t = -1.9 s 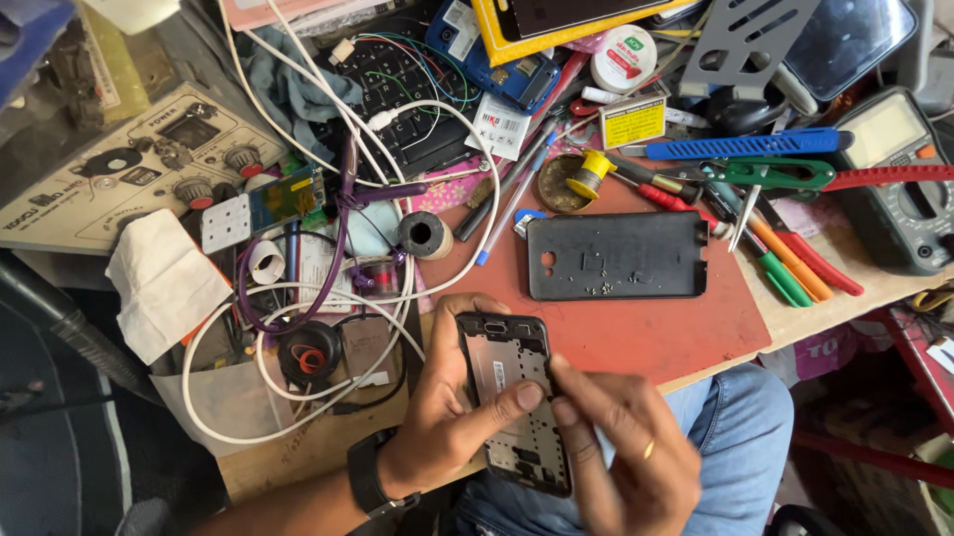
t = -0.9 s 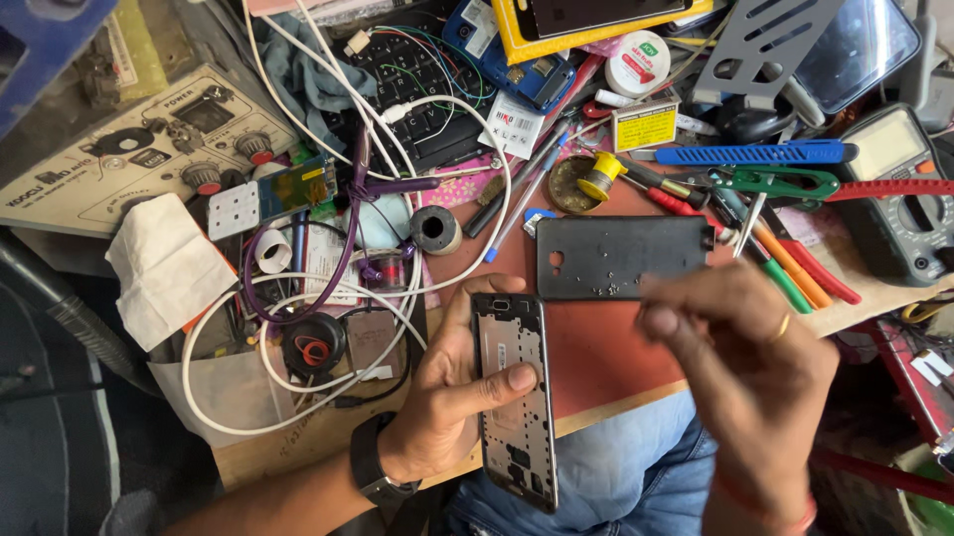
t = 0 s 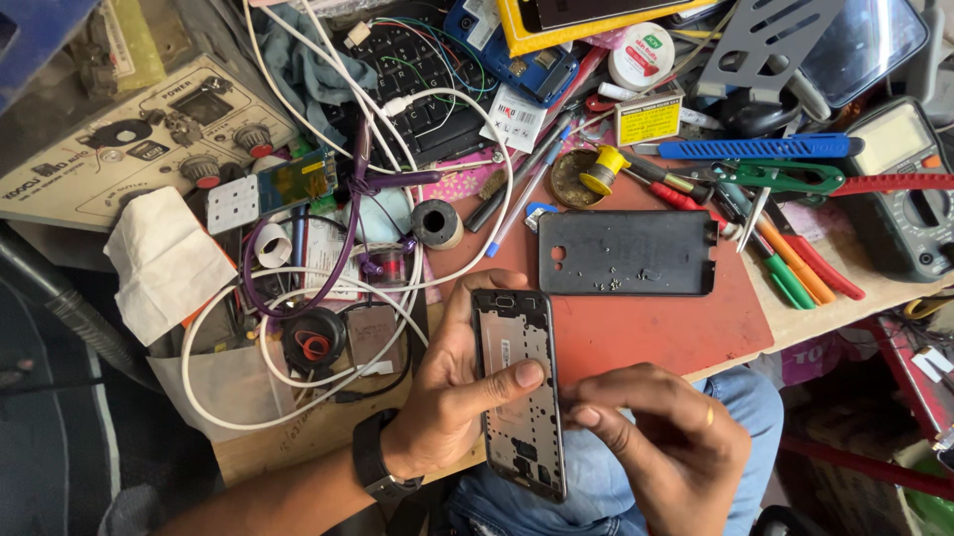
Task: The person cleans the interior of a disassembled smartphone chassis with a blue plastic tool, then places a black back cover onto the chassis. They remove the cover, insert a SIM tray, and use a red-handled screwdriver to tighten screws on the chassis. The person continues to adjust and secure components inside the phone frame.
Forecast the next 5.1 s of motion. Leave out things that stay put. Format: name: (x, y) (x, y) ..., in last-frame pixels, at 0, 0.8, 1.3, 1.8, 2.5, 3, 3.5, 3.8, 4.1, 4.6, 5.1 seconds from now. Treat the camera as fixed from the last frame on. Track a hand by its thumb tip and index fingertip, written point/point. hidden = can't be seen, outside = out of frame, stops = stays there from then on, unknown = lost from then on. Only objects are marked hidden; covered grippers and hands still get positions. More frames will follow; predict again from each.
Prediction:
smartphone chassis: (519, 393) (524, 398) (520, 395) (518, 392) (616, 384) (585, 341) (581, 352) (553, 373) (549, 386) (551, 384) (589, 396)
left hand: (537, 375)/(518, 285) (541, 374)/(529, 289) (539, 373)/(527, 290) (537, 371)/(518, 286) (558, 399)/(548, 345) (549, 388)/(547, 350) (544, 399)/(541, 363) (525, 384)/(513, 384) (524, 391)/(507, 397) (521, 389)/(508, 391) (549, 445)/(524, 312)
right hand: (583, 413)/(593, 388) (590, 412)/(611, 410) (579, 410)/(578, 394) (577, 407)/(580, 396) (681, 361)/(713, 321) (586, 375)/(632, 291) (587, 393)/(612, 328) (566, 403)/(578, 348) (584, 373)/(584, 352) (582, 380)/(584, 354) (633, 382)/(621, 352)

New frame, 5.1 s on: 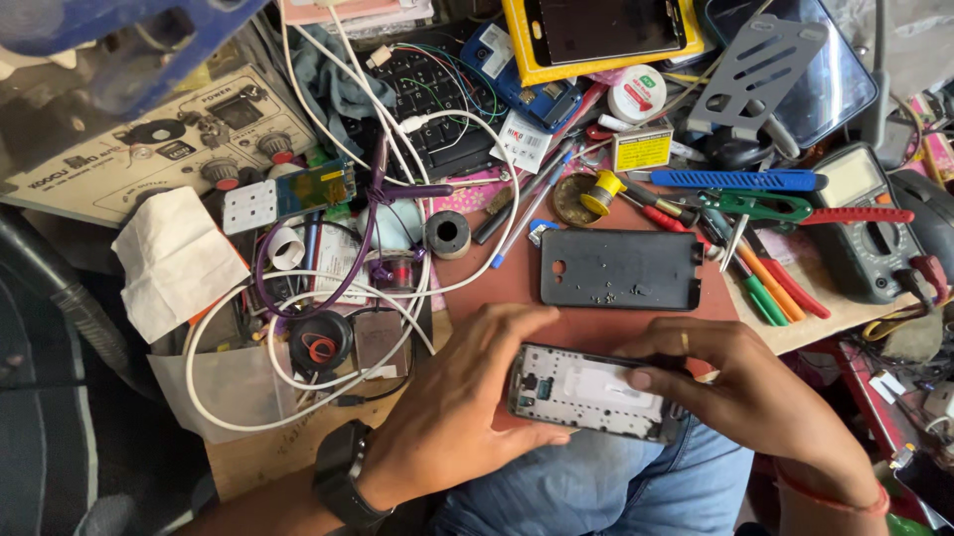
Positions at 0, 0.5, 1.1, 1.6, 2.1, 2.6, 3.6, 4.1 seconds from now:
smartphone chassis: (596, 393) (587, 360) (587, 350) (579, 339) (560, 337) (506, 350) (519, 342) (522, 337)
red-handled screwdriver: (666, 222) (666, 222) (693, 225) (861, 275) (630, 291) (578, 361) (703, 363) (624, 386)
black phone back cover: (620, 270) (620, 270) (620, 270) (621, 264) (593, 265) stops
left hand: (563, 435)/(544, 311) (553, 400)/(554, 311) (561, 407)/(568, 302) (561, 392)/(559, 286) (540, 387)/(533, 274) (508, 399)/(486, 278) (455, 369)/(473, 332) (475, 388)/(478, 330)
right hand: (634, 383)/(622, 356) (661, 333)/(656, 311) (738, 240)/(755, 220) (857, 232)/(834, 232) (636, 276)/(605, 249) (567, 348)/(538, 318) (625, 312)/(618, 307) (573, 378)/(582, 368)

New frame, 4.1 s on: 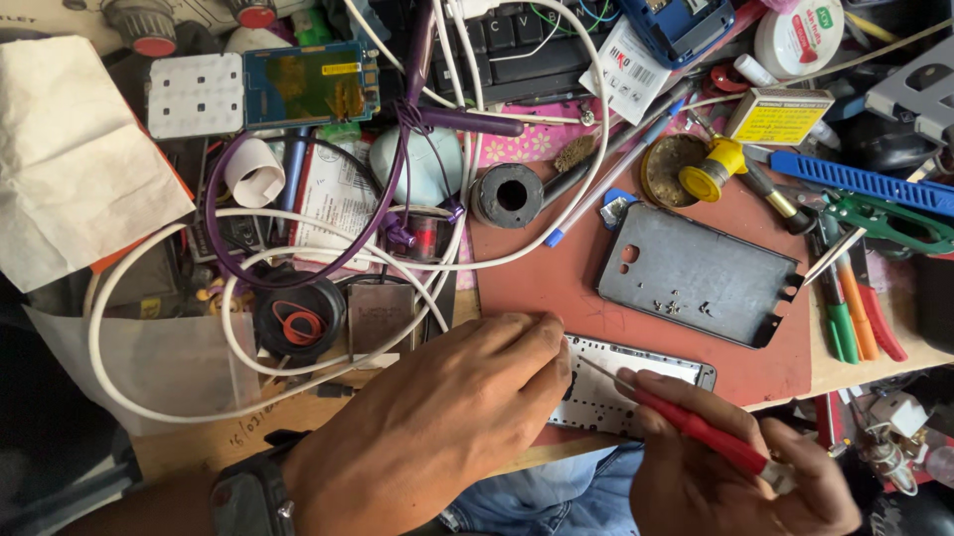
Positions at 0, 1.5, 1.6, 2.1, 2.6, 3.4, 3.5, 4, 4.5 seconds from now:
smartphone chassis: (619, 387) (599, 403) (592, 405) (592, 408) (595, 403) (620, 405) (625, 403) (624, 399) (621, 397)
red-handled screwdriver: (686, 421) (620, 372) (616, 384) (620, 379) (617, 388) (807, 369) (789, 351) (832, 380) (814, 356)
left hand: (539, 444)/(550, 361) (533, 445)/(537, 387) (548, 458)/(541, 393) (538, 457)/(529, 414) (517, 441)/(504, 407) (525, 437)/(542, 365) (527, 433)/(547, 360) (526, 423)/(548, 358) (527, 423)/(544, 360)
right hand: (642, 418)/(664, 415) (604, 367)/(672, 345) (637, 374)/(703, 371) (617, 400)/(744, 422) (645, 393)/(712, 389) (810, 358)/outside (799, 338)/(951, 407) (809, 356)/(916, 380) (794, 361)/(878, 343)

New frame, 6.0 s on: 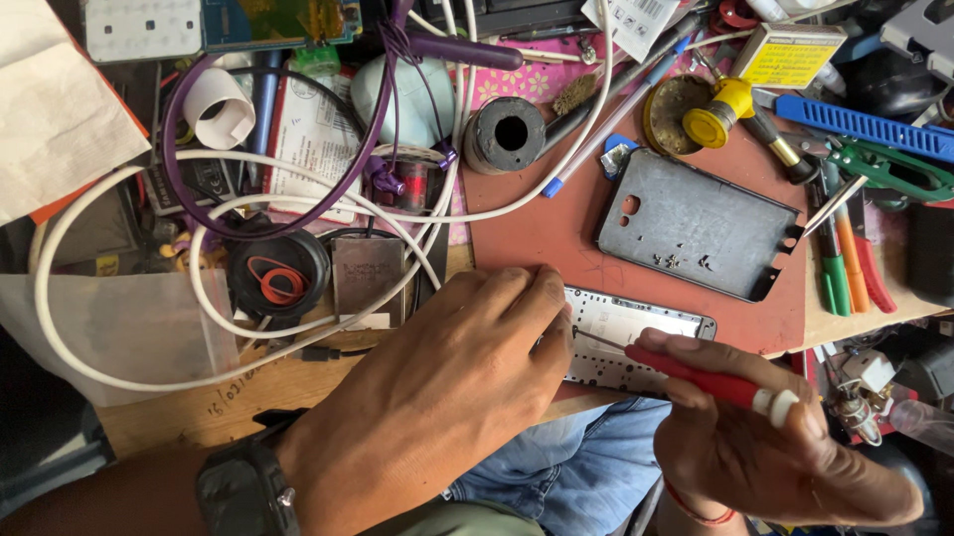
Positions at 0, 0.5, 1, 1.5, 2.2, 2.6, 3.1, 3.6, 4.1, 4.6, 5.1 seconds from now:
smartphone chassis: (620, 341) (614, 345) (612, 349) (615, 348) (642, 355) (645, 352) (629, 344) (642, 341) (634, 339) (632, 342) (626, 334)
red-handled screwdriver: (690, 374) (657, 370) (652, 383) (662, 384) (863, 314) (824, 281) (796, 369) (815, 306) (836, 328) (766, 279) (740, 378)
left hand: (520, 382)/(519, 340) (528, 392)/(516, 350) (523, 394)/(513, 352) (523, 396)/(524, 341) (534, 397)/(562, 318) (542, 396)/(571, 316) (537, 390)/(553, 307) (539, 381)/(562, 300) (533, 382)/(551, 305) (541, 387)/(555, 314) (536, 384)/(545, 325)
right hand: (767, 391)/(696, 350) (689, 384)/(741, 355) (639, 383)/(760, 392) (649, 404)/(774, 421) (836, 302)/outside (814, 267)/outside (810, 348)/outside (824, 285)/(909, 321) (843, 311)/(949, 356) (761, 269)/(877, 305) (738, 361)/(854, 397)

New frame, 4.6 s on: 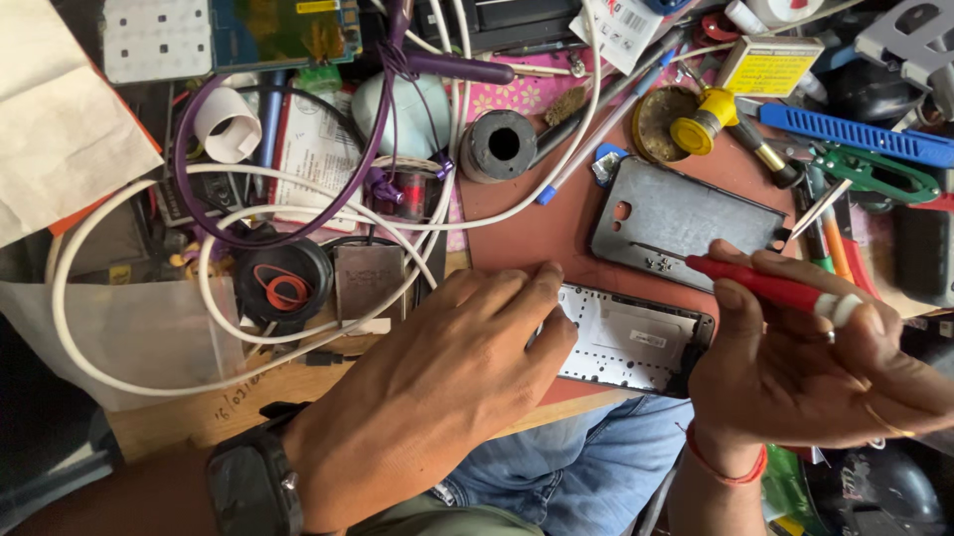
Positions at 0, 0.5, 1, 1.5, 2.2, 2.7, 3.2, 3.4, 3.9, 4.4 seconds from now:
smartphone chassis: (620, 339) (614, 333) (611, 330) (613, 328) (613, 328) (613, 330) (604, 347) (596, 380) (608, 417) (618, 396)
red-handled screwdriver: (748, 278) (728, 375) (669, 392) (667, 388) (684, 400) (667, 393) (600, 437) (597, 448) (622, 473) (621, 450)
left hand: (534, 384)/(546, 314) (530, 382)/(537, 325) (525, 408)/(507, 391) (514, 417)/(481, 416) (512, 416)/(479, 417) (504, 414)/(474, 422) (526, 428)/(510, 410) (532, 420)/(557, 330) (562, 473)/(567, 304) (510, 386)/(572, 281)
right hand: (744, 270)/(853, 301) (726, 359)/(838, 392) (665, 380)/(762, 432) (662, 376)/(758, 426) (786, 400)/(690, 368) (660, 387)/(747, 441) (622, 467)/(649, 422) (601, 471)/(673, 480) (595, 471)/(681, 510) (630, 468)/(682, 506)

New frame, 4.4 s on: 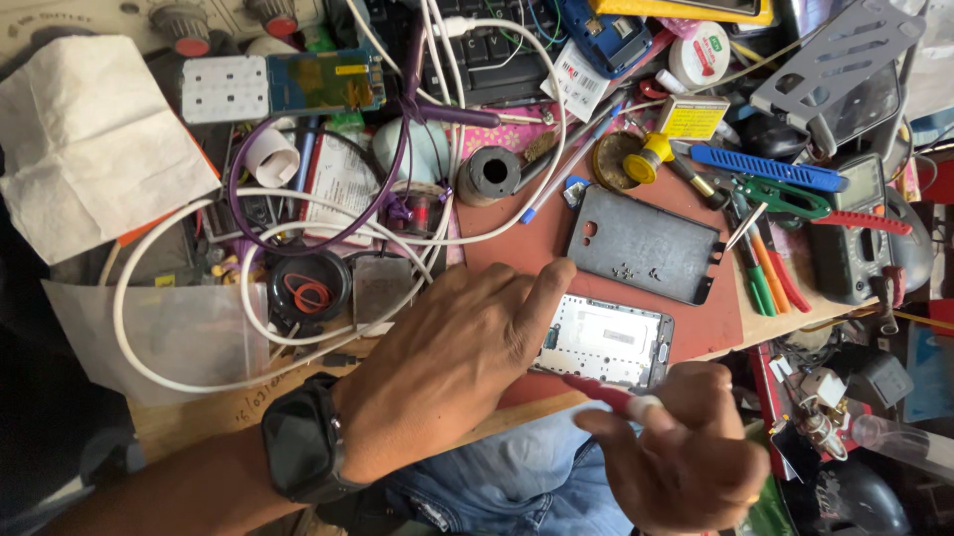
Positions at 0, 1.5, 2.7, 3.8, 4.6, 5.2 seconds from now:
smartphone chassis: (596, 342) (604, 318) (586, 313) (586, 314) (580, 320) (576, 321)
red-handled screwdriver: (602, 393) (727, 302) (635, 294) (638, 293) (588, 290) (580, 290)
left hand: (512, 350)/(557, 253) (511, 328)/(557, 246) (513, 331)/(531, 287) (510, 343)/(508, 322) (540, 370)/(503, 348) (512, 375)/(492, 351)
right hand: (610, 412)/(650, 421) (701, 290)/(811, 332) (624, 308)/(730, 315) (628, 305)/(749, 321) (590, 306)/(645, 287) (573, 309)/(649, 302)

